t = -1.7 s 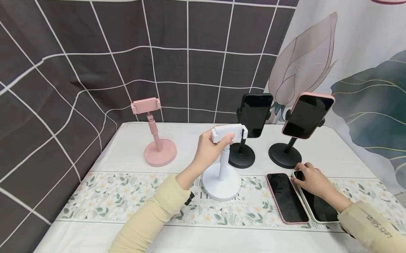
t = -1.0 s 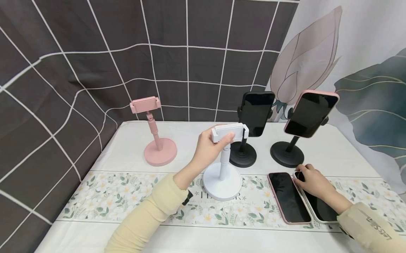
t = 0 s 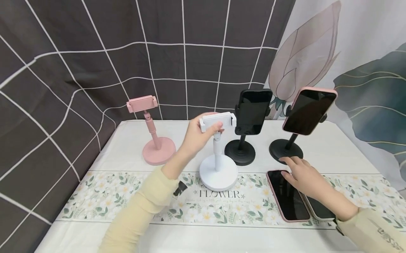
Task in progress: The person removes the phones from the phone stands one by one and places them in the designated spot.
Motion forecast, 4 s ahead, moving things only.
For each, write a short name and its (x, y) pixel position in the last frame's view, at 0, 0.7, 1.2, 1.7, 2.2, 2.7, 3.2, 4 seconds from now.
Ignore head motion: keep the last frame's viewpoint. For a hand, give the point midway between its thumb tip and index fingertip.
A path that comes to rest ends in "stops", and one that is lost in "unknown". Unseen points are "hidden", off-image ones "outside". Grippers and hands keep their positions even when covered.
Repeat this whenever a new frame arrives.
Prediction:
white phone stand: (218, 151) (201, 132) (198, 130) stops
left hand: (222, 119) (204, 102) (200, 101) (197, 101) (188, 113) (231, 104) (241, 103) (235, 108)
right hand: (286, 167) (277, 173) (271, 172) (267, 165) (274, 139) (276, 106) (269, 102) (266, 108)

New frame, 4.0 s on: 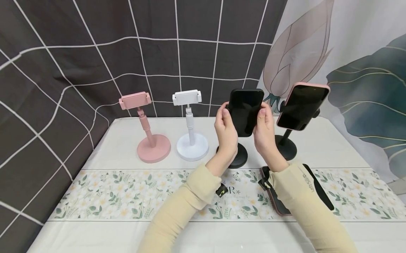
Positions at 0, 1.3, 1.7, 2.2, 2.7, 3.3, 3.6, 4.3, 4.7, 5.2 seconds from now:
black phone stand: (239, 143) (219, 164) (219, 163) (218, 165) stops
black phone: (245, 112) (224, 136) stops
left hand: (230, 104) (208, 127) (209, 128) (212, 134) (213, 134) (210, 134) (208, 135) (204, 139) stops
right hand: (260, 105) (241, 127) (240, 128) (241, 128) (234, 115) (208, 116) (209, 116) (211, 120) (213, 120) (215, 122)

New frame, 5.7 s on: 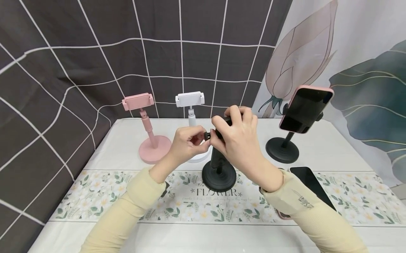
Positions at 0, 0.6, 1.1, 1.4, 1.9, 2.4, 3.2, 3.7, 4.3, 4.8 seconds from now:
black phone stand: (219, 168) (219, 169) (219, 169) (219, 169) (219, 169) (219, 169) (220, 170) (224, 135) (223, 151) (222, 158)
black phone: (225, 141) (225, 142) (224, 142) (224, 142) (224, 145) (224, 147) (224, 150) (219, 169) (226, 182) (250, 176)
right hand: (218, 127) (218, 129) (216, 129) (216, 129) (215, 132) (215, 135) (217, 139) (208, 161) (215, 177) (243, 161)

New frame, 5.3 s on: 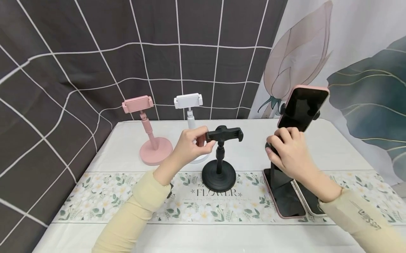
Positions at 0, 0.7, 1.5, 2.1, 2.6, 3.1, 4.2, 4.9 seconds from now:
black phone: (282, 167) (311, 174) (343, 190) (344, 190) (344, 189) (344, 191) (342, 191) (344, 184)
right hand: (272, 143) (288, 150) (314, 165) (321, 171) (321, 169) (323, 169) (325, 166) (308, 161)

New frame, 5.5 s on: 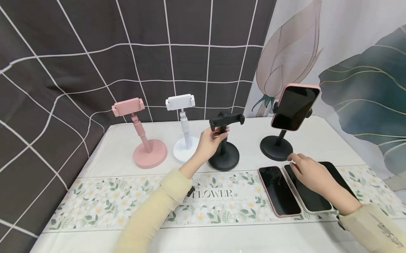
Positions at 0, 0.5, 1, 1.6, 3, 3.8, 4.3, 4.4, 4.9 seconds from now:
black phone stand: (224, 140) (228, 133) (229, 132) (227, 125) stops
black phone stand: (282, 135) (282, 135) (282, 135) (282, 135) (276, 142) (227, 170) (219, 177) (219, 177) (216, 174)
phone in light pink case: (296, 107) (296, 107) (296, 107) (296, 107) (289, 114) (228, 146) (219, 153) (216, 153) (212, 148)
left hand: (231, 130) (236, 122) (236, 123) (263, 124) (276, 110) (218, 145) (207, 154) (204, 152) (197, 147)
right hand: (294, 163) (290, 165) (291, 161) (317, 122) (305, 114) (245, 144) (234, 151) (233, 151) (230, 147)

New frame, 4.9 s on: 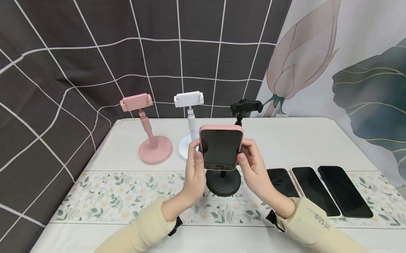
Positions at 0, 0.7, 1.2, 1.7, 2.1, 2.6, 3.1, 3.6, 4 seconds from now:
black phone stand: (223, 174) (222, 174) (215, 178) (216, 177) (216, 177) (220, 176) stops
left hand: (205, 146) (205, 150) (205, 149) (205, 150) (203, 152) (207, 155) (206, 154) (208, 154) (204, 155)
right hand: (239, 148) (244, 139) (202, 130) (200, 131) unknown

